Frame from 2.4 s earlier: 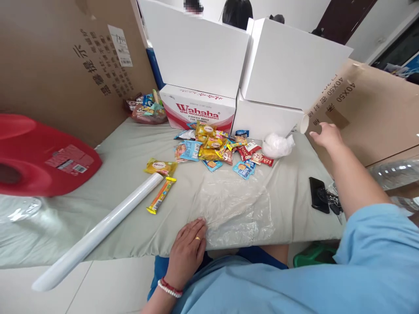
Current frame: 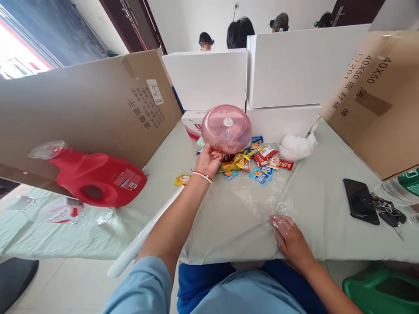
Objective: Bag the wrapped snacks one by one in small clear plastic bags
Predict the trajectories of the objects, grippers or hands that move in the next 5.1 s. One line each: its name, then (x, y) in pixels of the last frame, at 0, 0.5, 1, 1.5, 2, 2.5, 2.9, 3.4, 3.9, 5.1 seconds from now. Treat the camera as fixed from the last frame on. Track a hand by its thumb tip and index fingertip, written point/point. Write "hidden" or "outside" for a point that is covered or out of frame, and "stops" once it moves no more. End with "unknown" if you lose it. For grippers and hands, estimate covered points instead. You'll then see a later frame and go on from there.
pink translucent plastic bowl: (227, 129) (226, 113) (276, 167) (271, 185) (345, 155) (335, 144) (331, 145) stops
clear plastic bag: (259, 214) (279, 217) (264, 216) (258, 236) (223, 219) (246, 223) (243, 223) (245, 227) stops
light blue snack packet: hidden (280, 175) (280, 175) (280, 175) (280, 175) (280, 175) (280, 175) (285, 169) (258, 177) (246, 215)
bunch of assorted wrapped snacks: (227, 135) (220, 154) stops
left hand: (211, 139)/(208, 147) (200, 141)/(199, 144) (246, 179)/(245, 183) (240, 195)/(241, 198) (231, 212)/(232, 203) (227, 215)/(225, 200) (227, 217)/(227, 202) (224, 229)/(226, 213) stops
right hand: (275, 230)/(266, 221) (264, 224)/(250, 218) (232, 222)/(223, 217) (306, 188)/(300, 170) (361, 169)/(366, 161) (306, 155)/(305, 143) (262, 230)/(252, 215) (284, 173)/(287, 171) (258, 180)/(259, 169) (250, 209)/(246, 201)

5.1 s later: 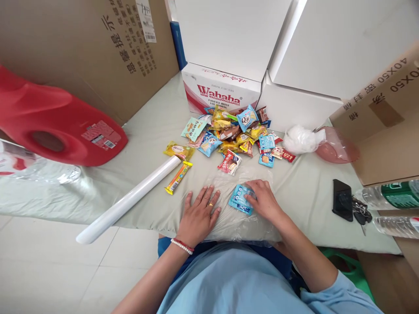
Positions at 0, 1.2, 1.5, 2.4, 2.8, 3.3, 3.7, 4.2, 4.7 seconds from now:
clear plastic bag: (241, 214) (241, 214) (241, 214) (241, 214) (233, 208) (237, 189) (239, 193) (226, 197) (245, 193)
light blue snack packet: (266, 160) (265, 175) (240, 195) (236, 197) (241, 198) (241, 198) (241, 198) (235, 197) (243, 192)
left hand: (219, 208)/(221, 192) (223, 213)/(222, 192) (224, 217)/(221, 192) (214, 217)/(215, 196) (198, 224)/(205, 220) (203, 191)/(206, 183) (234, 198)/(238, 194) (207, 185)/(204, 180) (246, 203)/(250, 199)
right hand: (247, 194)/(244, 185) (273, 174)/(270, 172) (239, 196)/(241, 195) (241, 233)/(235, 202) (262, 221)/(258, 224) (249, 174)/(250, 161) (241, 186)/(235, 186) (244, 208)/(229, 204) unknown

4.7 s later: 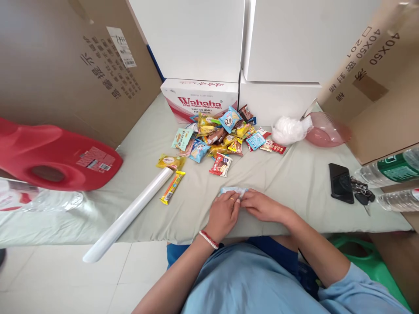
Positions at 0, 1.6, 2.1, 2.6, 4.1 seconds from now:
clear plastic bag: (234, 191) (296, 170) (307, 151) (315, 135) (315, 135)
light blue snack packet: (234, 191) (296, 173) hidden hidden hidden
light blue snack packet: (234, 190) (296, 171) (307, 151) (315, 135) (315, 135)
left hand: (239, 201)/(243, 196) (248, 221)/(262, 210) (213, 208)/(217, 200) (212, 209)/(216, 204) (228, 205)/(229, 205)

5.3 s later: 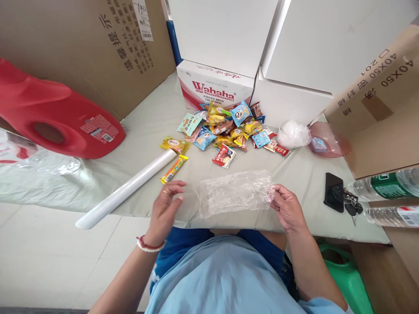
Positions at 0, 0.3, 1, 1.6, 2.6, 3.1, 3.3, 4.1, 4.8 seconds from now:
clear plastic bag: (236, 193) (233, 206) (220, 187) (200, 179) (223, 192) stops
red and white snack packet: (224, 156) (224, 156) (224, 156) (224, 156) (224, 156) (233, 152) (249, 147) (219, 188) (224, 191)
left hand: (190, 197)/(189, 191) (230, 189)/(229, 188) (212, 187)/(216, 180) (210, 200)/(211, 182) (217, 217)/(216, 192) (217, 222)/(219, 195) (218, 222)/(219, 195) (207, 209)/(210, 194) (202, 228)/(211, 205)
right hand: (268, 189)/(268, 193) (257, 200)/(256, 205) (249, 200)/(241, 197) (249, 193)/(242, 198) (271, 185)/(266, 188) (237, 152)/(230, 147) (242, 159)/(246, 146) (222, 197)/(217, 184) (283, 153)/(284, 149)

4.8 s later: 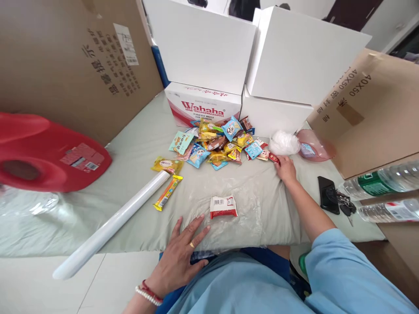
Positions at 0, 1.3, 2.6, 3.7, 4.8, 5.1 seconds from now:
clear plastic bag: (229, 220) (224, 200) (218, 210) (230, 202) (230, 205) (254, 205)
red and white snack packet: (223, 207) (223, 207) (220, 208) (223, 202) (228, 207) (251, 207)
red and white snack packet: (270, 157) (223, 203) (219, 205) (223, 199) (228, 205) (251, 207)
left hand: (205, 252)/(211, 225) (199, 198)/(197, 199) (193, 196)/(194, 196) (228, 216)/(232, 210) (221, 205)/(219, 202) (250, 218)/(256, 217)
right hand: (276, 161)/(277, 156) (242, 195)/(241, 194) (221, 216)/(210, 211) (247, 203)/(244, 203) (232, 202)/(228, 190) (257, 203)/(248, 196)

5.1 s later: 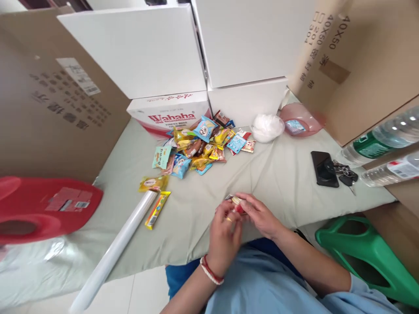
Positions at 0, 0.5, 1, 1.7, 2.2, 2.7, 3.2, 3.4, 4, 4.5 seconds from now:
clear plastic bag: (237, 206) (318, 111) (312, 117) (302, 127) stops
red and white snack packet: (238, 207) (318, 111) (312, 117) (302, 127) stops
red and white snack packet: (238, 207) (318, 111) (312, 117) (302, 127) stops
folded clear plastic bag: hidden hidden hidden (249, 182) (217, 213) (219, 169) (225, 178) (229, 185) (221, 214) (223, 223)
folded clear plastic bag: hidden hidden hidden (244, 185) (215, 216) (211, 198) stops
left hand: (237, 219)/(243, 216) (211, 224)/(212, 218) (209, 225)/(212, 221) (211, 220)/(215, 215) (212, 214)/(215, 210) (215, 200)/(204, 187) (214, 219)/(216, 218) (210, 217)/(213, 214) (224, 222)/(222, 223) (220, 219)/(224, 224)
right hand: (240, 202)/(234, 196) (323, 115)/(324, 108) unknown

